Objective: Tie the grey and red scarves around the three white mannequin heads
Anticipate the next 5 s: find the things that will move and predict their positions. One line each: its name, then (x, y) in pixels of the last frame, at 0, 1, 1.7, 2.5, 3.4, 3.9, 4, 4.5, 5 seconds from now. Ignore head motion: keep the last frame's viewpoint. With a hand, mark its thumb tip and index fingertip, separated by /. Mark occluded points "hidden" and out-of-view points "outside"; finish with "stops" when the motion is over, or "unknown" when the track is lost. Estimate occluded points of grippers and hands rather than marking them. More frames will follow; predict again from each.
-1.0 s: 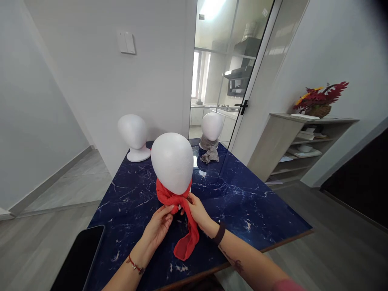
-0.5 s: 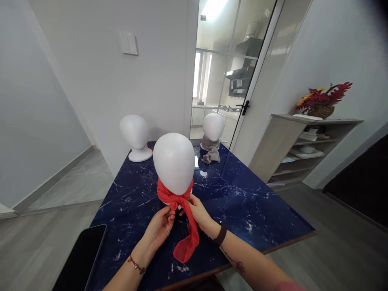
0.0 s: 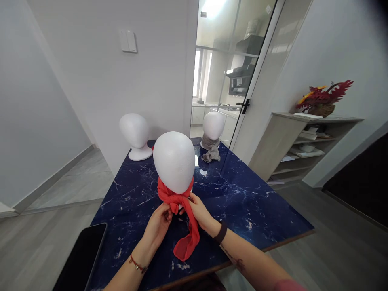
white mannequin head: (174, 162) (174, 162) (174, 162) (174, 162) (174, 162) (174, 162) (174, 162) (176, 163) (238, 143)
coral red scarf: (182, 202) (182, 202) (182, 202) (182, 200) (180, 205) (179, 209) (179, 209) (179, 209) (226, 184)
left hand: (171, 205)/(169, 207) (173, 208)/(172, 214) (170, 209)/(170, 215) (171, 193)/(169, 197) (166, 200)/(159, 196) (156, 200)/(152, 196) (151, 198)/(148, 194) (161, 182)/(165, 181) (212, 183)/(209, 177)
right hand: (181, 198)/(180, 197) (183, 196)/(182, 195) (184, 202)/(186, 206) (185, 192)/(185, 195) (183, 209)/(187, 209) (190, 213)/(191, 213) (197, 201)/(195, 203) (192, 184)/(188, 182) (232, 171)/(231, 167)

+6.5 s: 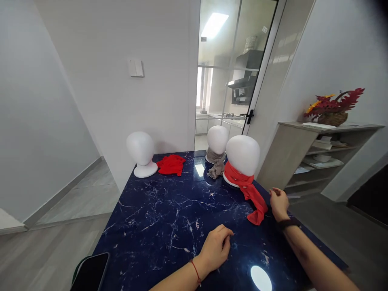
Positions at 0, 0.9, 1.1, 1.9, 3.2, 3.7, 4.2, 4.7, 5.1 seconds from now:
white mannequin head: (141, 150) (141, 150) (141, 150) (140, 149) (162, 179) (168, 179) stops
bright red scarf: (171, 165) (169, 162) (174, 166) (202, 195) (218, 199) (236, 193) outside outside (205, 255)
left hand: (227, 237)/(236, 238) (171, 189)/(173, 188) (169, 189)/(170, 188) (154, 164)/(134, 162) (176, 201)/(159, 194) (180, 205)/(161, 194) (181, 270)/(186, 261) outside outside
right hand: (271, 186)/(268, 186) (171, 172)/(169, 164) (179, 177)/(177, 173) (211, 215)/(209, 213) (236, 191)/(232, 186) (256, 150)/(243, 155) outside (193, 243)/(185, 227) (257, 158)/(255, 152)

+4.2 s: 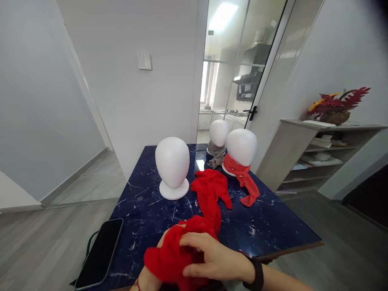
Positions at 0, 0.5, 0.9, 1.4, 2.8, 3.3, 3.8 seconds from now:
bright red scarf: (197, 230) (188, 237) (202, 186) (196, 206) (204, 183) stops
left hand: (182, 227)/(186, 223) (175, 248)/(189, 250) (159, 235)/(167, 233) (173, 182)/(178, 198) (149, 167)/(152, 162) (167, 191)/(166, 183) (169, 192)/(163, 181)
right hand: (182, 268)/(175, 249) (192, 210)/(186, 199) (249, 142)/(247, 138) (206, 200)/(195, 197) unknown

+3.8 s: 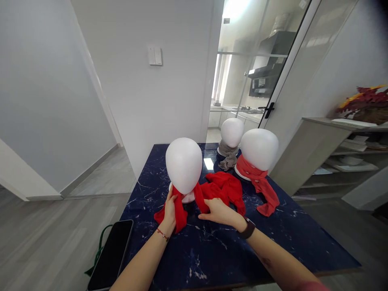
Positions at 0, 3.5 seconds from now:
bright red scarf: (218, 190) (209, 181)
right hand: (199, 216)/(205, 211) (215, 173)/(213, 177)

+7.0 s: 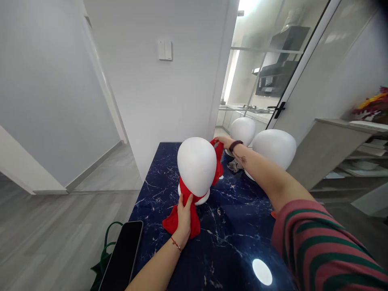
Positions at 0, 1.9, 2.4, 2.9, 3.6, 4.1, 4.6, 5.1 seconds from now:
bright red scarf: (189, 199) (188, 225) (195, 213) (199, 219) (195, 226) (196, 221) (197, 213) (201, 219)
right hand: (214, 139)/(213, 143) (185, 256)/(177, 259) (217, 228)/(216, 235) (210, 255)/(203, 259) outside/(195, 288) (212, 223)/(208, 223) (205, 221)/(204, 212) (206, 249)/(198, 233)

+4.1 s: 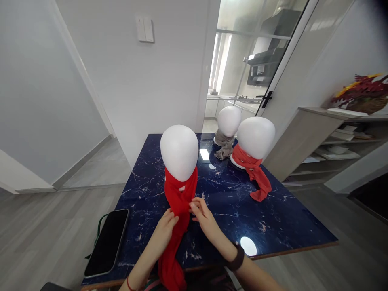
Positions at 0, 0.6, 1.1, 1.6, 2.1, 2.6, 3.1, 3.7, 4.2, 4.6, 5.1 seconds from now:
white mannequin head: (179, 152) (179, 152) (179, 152) (179, 152) (179, 152) (179, 152) (179, 152) (179, 152) (179, 152) (179, 152) (196, 142)
bright red scarf: (179, 205) (181, 199) (183, 203) (187, 197) (182, 195) (182, 194) (183, 191) (181, 188) (184, 198) (184, 197) (197, 192)
left hand: (180, 217)/(183, 213) (163, 240)/(165, 232) (176, 214)/(179, 203) (185, 200)/(182, 197) (186, 201)/(184, 195) (186, 196)/(181, 188) (180, 198)/(174, 197) (180, 201)/(180, 203) (176, 192)/(172, 194) (163, 188)/(164, 178) (187, 184)/(184, 172)
right hand: (191, 205)/(190, 206) (186, 204)/(186, 197) (185, 228)/(177, 214) (194, 202)/(192, 198) (188, 189)/(187, 192) (183, 188)/(184, 195) (189, 193)/(186, 192) (197, 187)/(195, 182) (194, 193)/(195, 188) (199, 173)/(196, 167) (214, 168)/(212, 162)

